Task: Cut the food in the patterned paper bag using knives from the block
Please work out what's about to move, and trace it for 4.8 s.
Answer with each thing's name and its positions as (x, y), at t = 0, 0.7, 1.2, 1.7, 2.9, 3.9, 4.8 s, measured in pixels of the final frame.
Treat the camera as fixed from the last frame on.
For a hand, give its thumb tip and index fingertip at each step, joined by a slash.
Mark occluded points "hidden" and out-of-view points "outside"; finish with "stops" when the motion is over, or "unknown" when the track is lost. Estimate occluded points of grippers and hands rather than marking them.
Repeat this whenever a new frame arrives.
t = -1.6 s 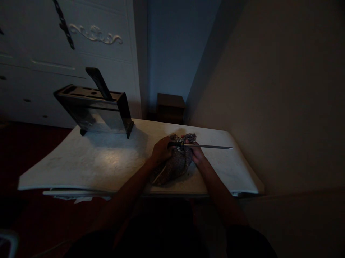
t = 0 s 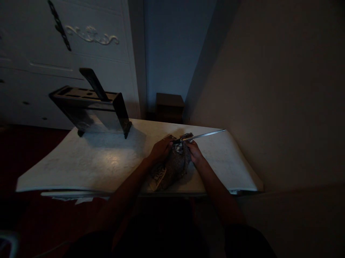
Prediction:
honing steel with black handle: (194, 137) (196, 143) (193, 139) (191, 135) (170, 130) (128, 150) (161, 176)
left hand: (172, 144)/(175, 140) (172, 149)/(172, 143) (171, 148)/(172, 141) (171, 147)/(172, 140) (154, 140)/(152, 138) (112, 117)/(111, 130) (188, 144)/(176, 149)
right hand: (182, 142)/(182, 138) (183, 140)/(180, 138) (182, 143)/(182, 139) (182, 142)/(181, 139) (182, 141)/(179, 138) (181, 142)/(178, 141) (195, 135)/(182, 135)

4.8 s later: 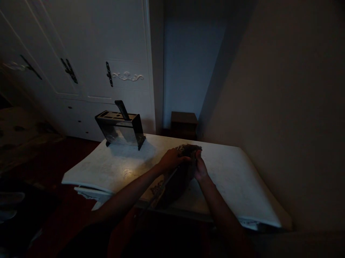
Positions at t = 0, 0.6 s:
honing steel with black handle: (163, 186) (177, 187)
left hand: (190, 158)/(180, 163) (195, 166)/(190, 161)
right hand: (198, 150)/(186, 149) (204, 148)/(197, 153)

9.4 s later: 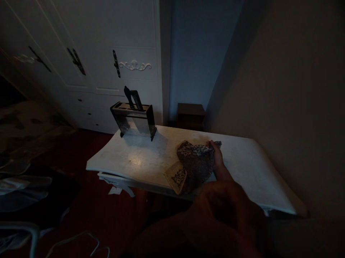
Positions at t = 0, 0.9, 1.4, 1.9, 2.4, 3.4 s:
brown patterned cloth: (192, 166) (197, 164) (196, 163) (192, 158) (236, 163) (270, 177)
left hand: (230, 236)/(228, 224) (190, 172)/(191, 173) (189, 171)/(190, 166) (183, 164)/(183, 161) (182, 166)/(182, 164) (176, 164)/(176, 162)
right hand: (210, 141)/(207, 143) (206, 162)/(200, 150) (199, 171)/(204, 145) (193, 172)/(193, 152) (236, 170)/(239, 159) (258, 177)/(280, 161)

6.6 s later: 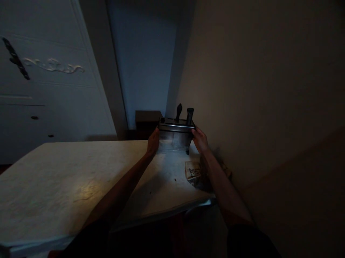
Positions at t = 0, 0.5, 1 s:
honing steel with black handle: (178, 114) (192, 116) (192, 116)
steel and black knife block: (176, 136) (188, 135) (188, 137)
right hand: (192, 130)/(190, 125) (205, 128)/(203, 128) (203, 129)/(202, 127)

